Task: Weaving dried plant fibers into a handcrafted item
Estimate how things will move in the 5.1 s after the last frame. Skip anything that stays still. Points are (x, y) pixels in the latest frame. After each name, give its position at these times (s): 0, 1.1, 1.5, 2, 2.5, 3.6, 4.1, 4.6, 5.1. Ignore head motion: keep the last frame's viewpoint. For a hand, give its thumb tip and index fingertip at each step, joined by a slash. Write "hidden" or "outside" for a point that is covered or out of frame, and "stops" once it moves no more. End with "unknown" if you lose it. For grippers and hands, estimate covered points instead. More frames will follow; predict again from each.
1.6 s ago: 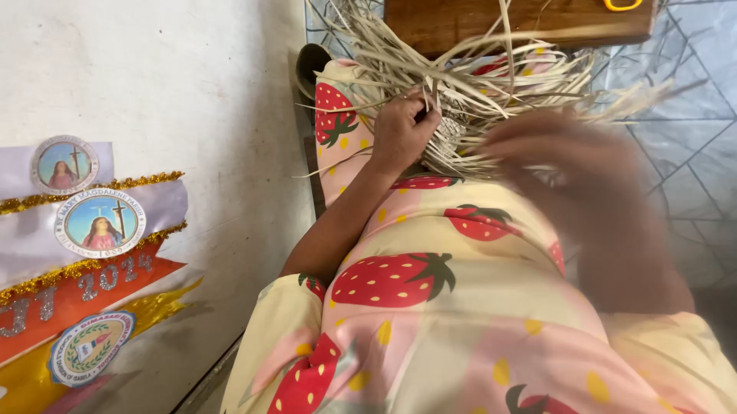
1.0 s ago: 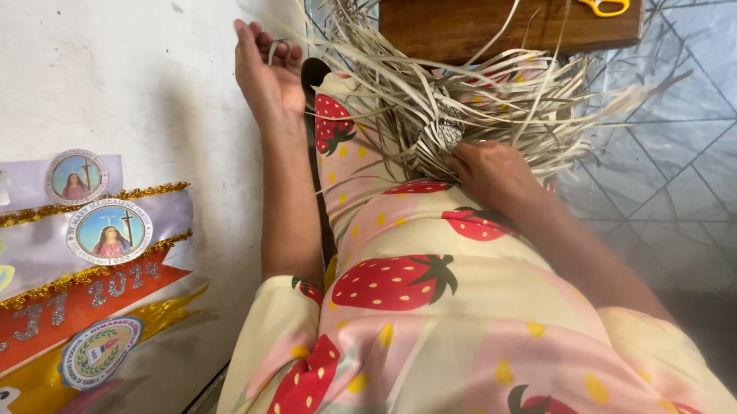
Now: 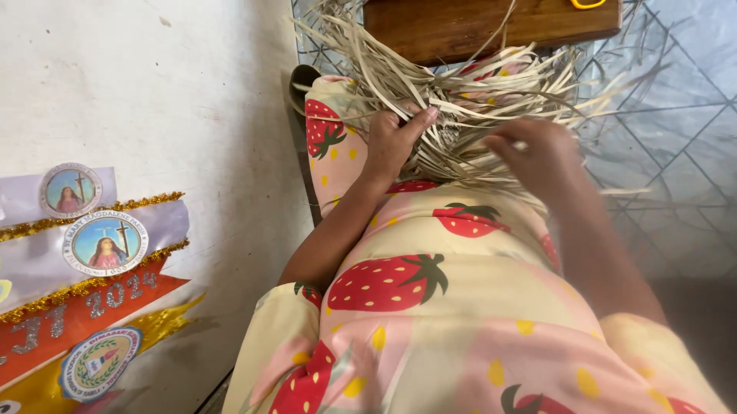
woven dried palm-fiber piece with loose strands: (451, 117) (446, 108) (445, 110) (442, 118) (436, 120) (419, 123) (430, 123) (430, 123) (438, 124)
left hand: (437, 104)/(431, 121) (438, 126)/(426, 127) (412, 104)/(405, 117) (399, 101)/(392, 112) (406, 106)/(401, 113) (402, 107)/(400, 113) (402, 105)/(401, 113) (404, 106)/(406, 115) (393, 104)/(395, 104)
right hand: (488, 140)/(489, 135) (487, 143)/(488, 151) (656, 167)/(634, 180) (735, 228)/(716, 217) outside (713, 241)/(715, 225) (569, 192)/(576, 185) (564, 170)/(565, 168) (613, 164)/(609, 166)

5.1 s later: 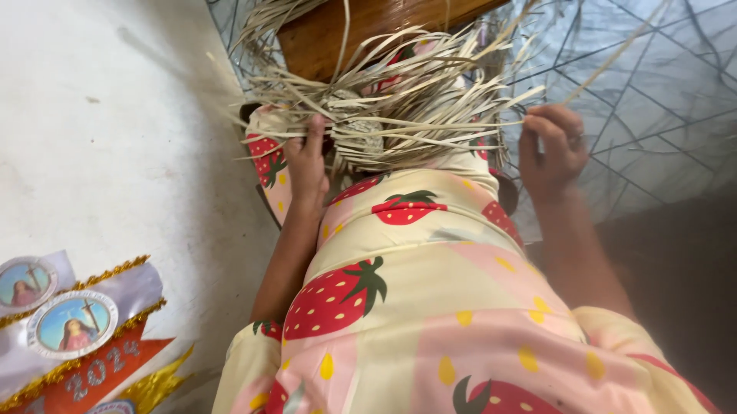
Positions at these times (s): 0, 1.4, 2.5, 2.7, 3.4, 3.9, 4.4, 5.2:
woven dried palm-fiber piece with loose strands: (359, 124) (354, 113) (351, 110) (350, 111) (353, 112) (342, 114) (340, 111) (357, 109)
left hand: (317, 117)/(323, 115) (452, 167)/(446, 183) (337, 88)/(340, 85) (328, 92)/(331, 93) (350, 128)/(349, 148) (313, 123)/(322, 132) (349, 126)/(352, 126) (268, 134)/(286, 128)
right hand: (529, 118)/(526, 121) (483, 173)/(479, 172) (484, 166)/(472, 170) (511, 151)/(487, 155) (506, 48)/(502, 49) (389, 69)/(369, 68) (347, 123)/(326, 117) (355, 81)/(351, 82)

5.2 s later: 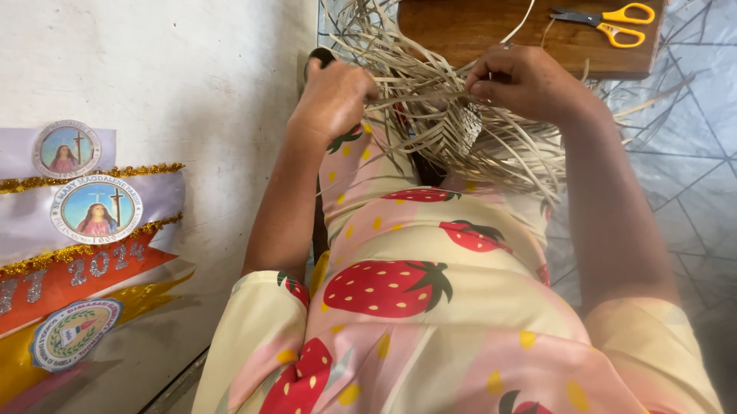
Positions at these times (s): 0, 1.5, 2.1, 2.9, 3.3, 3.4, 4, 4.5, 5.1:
woven dried palm-fiber piece with loose strands: (458, 117) (459, 103) (464, 104) (468, 106) (473, 104) (473, 107) (462, 130) (457, 135) (456, 137)
left hand: (358, 100)/(377, 102) (365, 53)/(364, 39) (458, 88)/(459, 94) (456, 88)/(462, 81) (470, 82)/(466, 90) (466, 88)/(463, 94) (446, 132)/(446, 131) (444, 126)/(449, 121) (435, 134)/(441, 133)
right hand: (476, 90)/(470, 90) (477, 86)/(474, 74) (469, 87)/(466, 76) (472, 84)/(468, 75) (472, 82)/(470, 73) (474, 83)/(471, 75) (444, 119)/(445, 109) (454, 163)/(457, 161) (463, 163)/(468, 156)

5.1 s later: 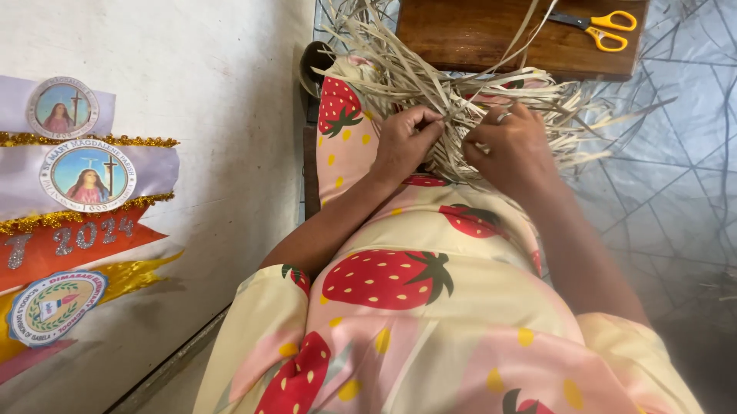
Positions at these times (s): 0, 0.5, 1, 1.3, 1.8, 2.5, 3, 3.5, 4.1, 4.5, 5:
woven dried palm-fiber piece with loose strands: (458, 124) (461, 126) (458, 131) (456, 129) (456, 103) (462, 107) (468, 107) (467, 106) (462, 101) (456, 100) (463, 104)
left hand: (439, 120)/(444, 119) (447, 126)/(437, 133) (450, 114)/(438, 132) (438, 105)/(431, 129) (442, 108)/(424, 132) (460, 113)/(430, 137) (476, 110)/(432, 130) (465, 124)/(462, 125) (464, 128)/(466, 120) (468, 136)/(461, 131) (469, 126)/(443, 134)
right hand: (464, 150)/(469, 143) (573, 39)/(537, 51) (460, 114)/(470, 116) (469, 146)/(469, 159) (440, 156)/(439, 147) (450, 158)/(454, 159) (481, 148)/(489, 145) (482, 105)/(496, 84) (470, 110)/(490, 92) (460, 115)/(484, 84) (481, 130)/(482, 120)

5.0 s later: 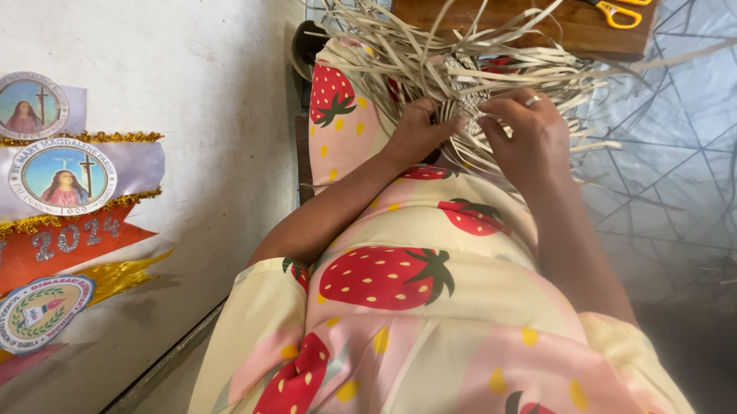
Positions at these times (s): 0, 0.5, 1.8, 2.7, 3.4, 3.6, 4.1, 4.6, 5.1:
woven dried palm-fiber piece with loose strands: (463, 94) (463, 105) (470, 110) (489, 115) (483, 112) (493, 109) (500, 109) stops
left hand: (469, 117)/(442, 126) (471, 132)/(455, 118) (456, 111)/(448, 131) (492, 135)/(474, 140) (439, 117)/(431, 124) (512, 122)/(491, 139) (516, 122)/(509, 126) (516, 121)/(509, 132) (479, 126)/(481, 134)
right hand: (481, 122)/(483, 112) (455, 68)/(456, 70) (354, 174)/(347, 184) (348, 164)/(335, 181) (486, 145)/(482, 138) (510, 137)/(512, 127) (522, 123)/(526, 113) (521, 128)/(523, 117) (500, 140)/(501, 134)

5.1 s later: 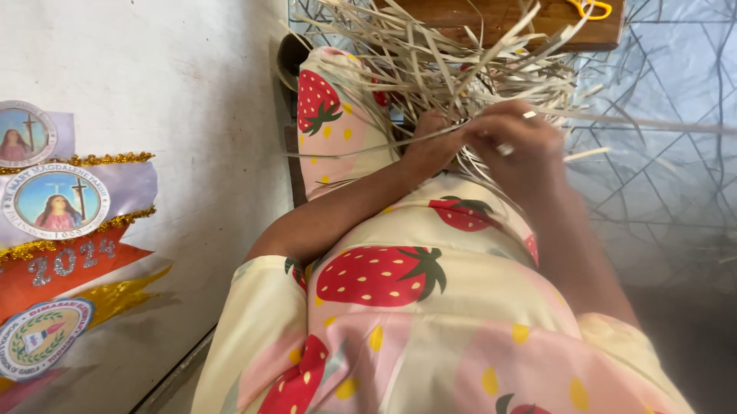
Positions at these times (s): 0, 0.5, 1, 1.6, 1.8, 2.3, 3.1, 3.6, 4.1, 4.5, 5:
woven dried palm-fiber piece with loose strands: (468, 101) (474, 106) (471, 103) (453, 95) (445, 100) (444, 95) (512, 119) (523, 127) (513, 141) (511, 136) (510, 135)
left hand: (454, 122)/(458, 130) (440, 111)/(438, 119) (418, 105)/(416, 115) (392, 103)/(390, 106) (385, 110)/(386, 96) (444, 103)/(434, 104) (505, 149)/(507, 149) (516, 142)/(513, 133) (498, 152)/(512, 151) (491, 126)/(502, 115) (481, 105)/(495, 109)
right hand: (466, 132)/(466, 126) (396, 146)/(385, 154) (365, 159)/(353, 164) (378, 145)/(368, 144) (383, 137)/(384, 130) (448, 155)/(469, 130) (533, 148)/(530, 143) (537, 139)/(524, 78) (528, 160)/(516, 90) (526, 146)/(514, 82) (527, 149)/(515, 80)

